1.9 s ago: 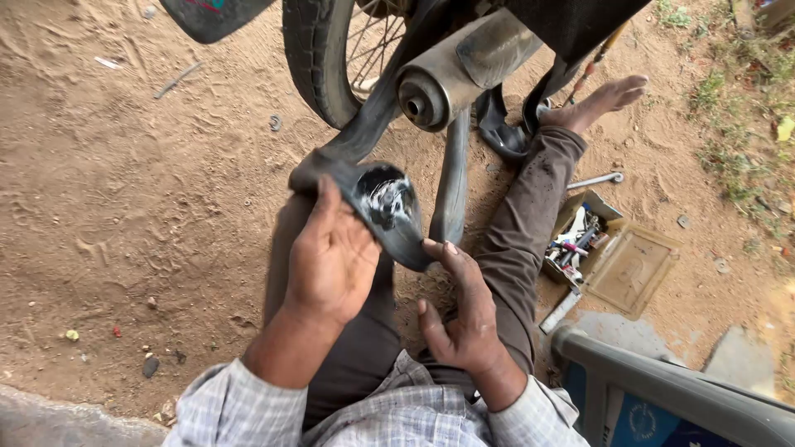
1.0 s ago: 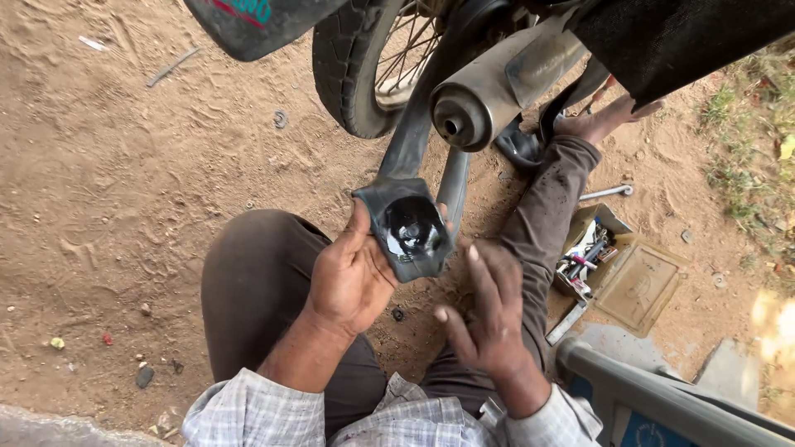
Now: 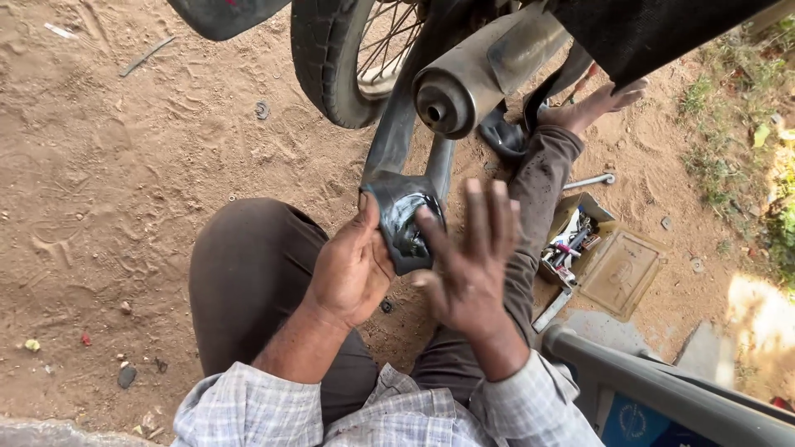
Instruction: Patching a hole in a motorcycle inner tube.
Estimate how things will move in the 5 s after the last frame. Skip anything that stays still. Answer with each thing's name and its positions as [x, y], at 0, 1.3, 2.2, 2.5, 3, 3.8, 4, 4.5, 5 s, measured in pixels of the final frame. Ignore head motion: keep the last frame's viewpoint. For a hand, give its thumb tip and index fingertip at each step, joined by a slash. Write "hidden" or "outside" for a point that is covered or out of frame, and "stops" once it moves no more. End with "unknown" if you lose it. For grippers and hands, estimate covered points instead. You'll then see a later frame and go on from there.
left hand: [359, 195]/[411, 192] [366, 200]/[419, 204] [359, 195]/[407, 191] [367, 201]/[416, 205] [367, 197]/[416, 197] [368, 205]/[415, 206] [371, 207]/[419, 206] [367, 198]/[416, 201] [361, 196]/[411, 192]
right hand: [415, 274]/[421, 208] [399, 294]/[397, 226] [417, 302]/[416, 241] [401, 281]/[406, 212] [397, 308]/[396, 239] [407, 308]/[400, 246] [438, 266]/[432, 207] [406, 308]/[400, 247] [445, 281]/[446, 221]

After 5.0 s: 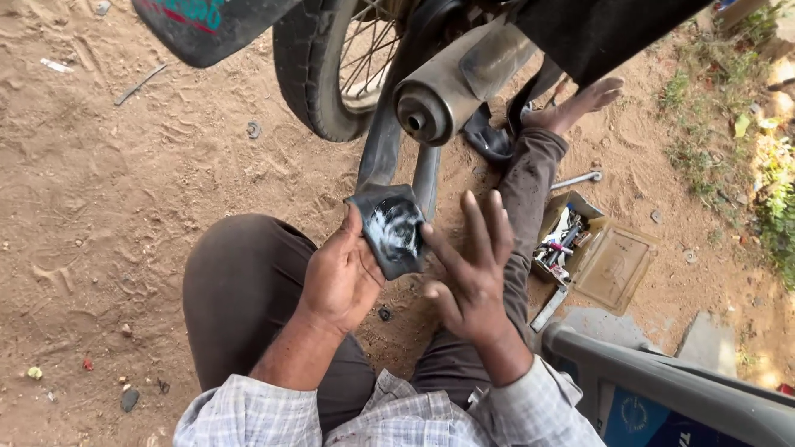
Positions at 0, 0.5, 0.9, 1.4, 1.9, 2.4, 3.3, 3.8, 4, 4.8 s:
right hand: [427, 283]/[426, 225] [389, 316]/[385, 255] [411, 280]/[414, 218] [390, 311]/[385, 248] [422, 276]/[416, 211] [396, 277]/[399, 208] [415, 285]/[414, 221] [428, 290]/[420, 234] [396, 311]/[397, 257] [399, 275]/[405, 220]

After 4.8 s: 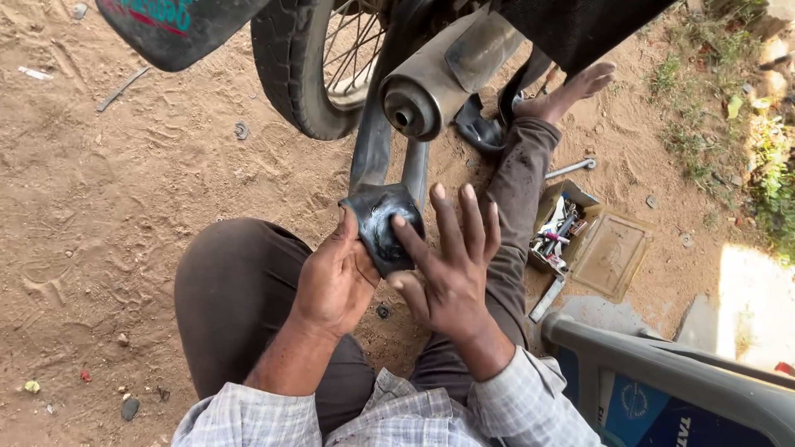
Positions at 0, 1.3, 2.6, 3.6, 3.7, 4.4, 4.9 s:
black rubber inner tube: [385, 222] [393, 225] [370, 215] [369, 216] [368, 216] [377, 222] [340, 218]
small white and red glue tube: hidden hidden [408, 271] [401, 269] [400, 270] [410, 294] [459, 245]
left hand: [338, 210]/[391, 203] [355, 236]/[360, 251] [401, 278]/[390, 218] [391, 265]/[386, 225] [392, 267]/[387, 223] [403, 285]/[393, 240] [294, 216]/[330, 200]
right hand: [390, 278]/[396, 221] [551, 257]/[560, 242] [442, 272]/[455, 229] [425, 284]/[457, 244] [427, 289]/[455, 251] [416, 299]/[414, 278] [478, 248]/[455, 228]

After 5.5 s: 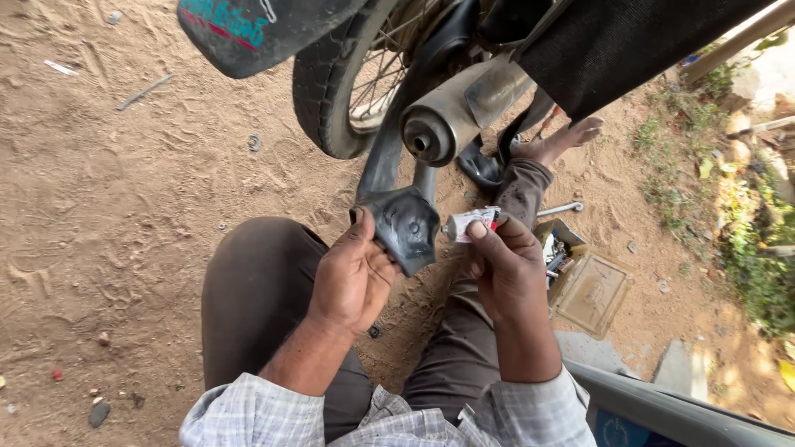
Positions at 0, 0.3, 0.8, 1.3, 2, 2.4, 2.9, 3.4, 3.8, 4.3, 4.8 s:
small white and red glue tube: [471, 225] [460, 221] [446, 225] [444, 228] [457, 227] [444, 238] [445, 229] [453, 221] [464, 227] [444, 248] [446, 225]
left hand: [356, 213]/[391, 211] [359, 215]/[412, 209] [348, 216]/[417, 219] [348, 219]/[416, 224] [342, 218]/[415, 217] [342, 218]/[418, 220] [353, 220]/[418, 223] [350, 225]/[418, 227] [343, 218]/[414, 219] [347, 221]/[417, 228] [361, 221]/[421, 226]
right hand: [481, 228]/[478, 223] [460, 226]/[463, 219] [441, 227]/[453, 226] [441, 230]/[455, 231] [454, 229]/[465, 229] [443, 240]/[456, 240] [441, 230]/[453, 229] [451, 220]/[463, 220] [464, 228]/[475, 238] [441, 248]/[455, 249] [446, 224]/[457, 228]

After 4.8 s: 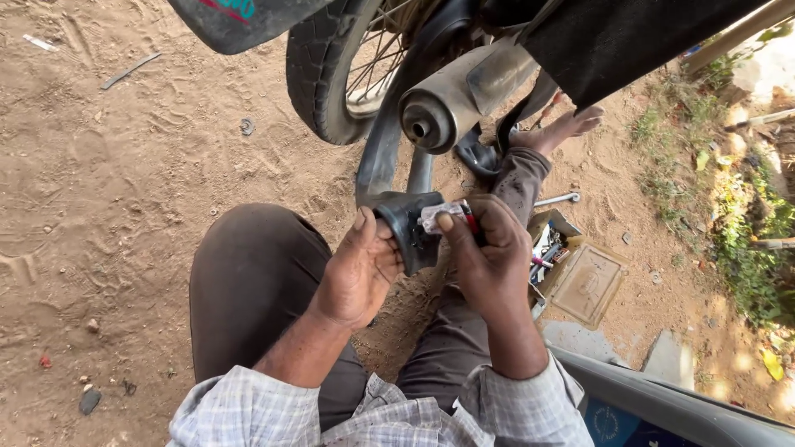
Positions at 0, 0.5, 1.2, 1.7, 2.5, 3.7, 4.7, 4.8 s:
black rubber inner tube: [406, 225] [408, 227] [407, 217] [410, 217] [395, 217] [393, 222] [392, 222] [389, 215]
small white and red glue tube: [445, 216] [456, 210] [508, 235] [403, 279] [419, 279] [425, 286] [443, 278] [488, 259]
small black glue cap: hidden hidden hidden hidden [484, 267] [434, 282] hidden hidden
left hand: [356, 211]/[418, 217] [353, 214]/[420, 216] [403, 249]/[418, 205] [438, 282]/[421, 228] [425, 285]/[413, 229] [429, 291]/[417, 233] [444, 296]/[412, 226] [464, 296]/[416, 194]
right hand: [444, 214]/[456, 219] [454, 209]/[466, 213] [517, 238]/[504, 226] [428, 289]/[414, 286] [498, 263]/[504, 241] [433, 301]/[477, 261] [459, 281]/[495, 251] [505, 257]/[541, 234]

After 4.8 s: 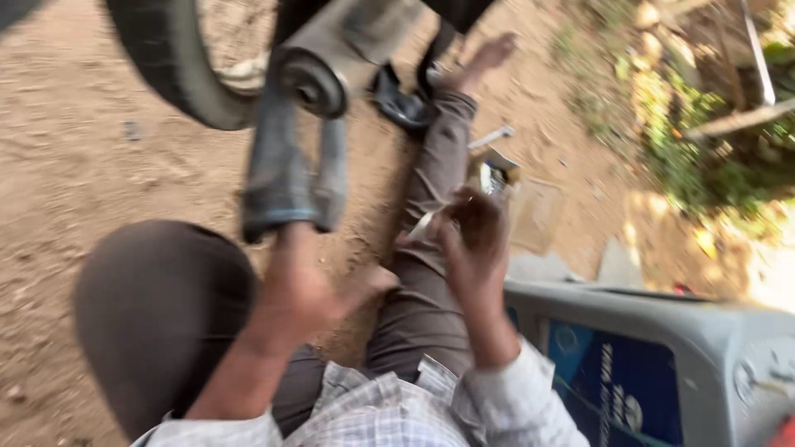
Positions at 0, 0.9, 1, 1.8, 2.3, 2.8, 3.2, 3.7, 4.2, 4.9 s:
black rubber inner tube: [283, 209] [294, 209] [301, 211] [305, 209] [310, 212] [309, 210] stops
left hand: [386, 276]/[311, 179] [219, 200]/[279, 171] [230, 201]/[288, 177] [248, 200]/[302, 187] [248, 202]/[291, 184] [248, 197]/[299, 182] [250, 194]/[281, 205] [247, 201]/[295, 184] [253, 201]/[295, 190] [248, 195]/[298, 186]
right hand: [437, 221]/[466, 191] [324, 279]/[338, 212] [319, 275]/[332, 204] [315, 261]/[312, 193] [336, 292]/[326, 228] [351, 269]/[340, 208] [342, 285]/[335, 219] [317, 285]/[314, 217] [306, 268]/[304, 202] [315, 295]/[303, 229]

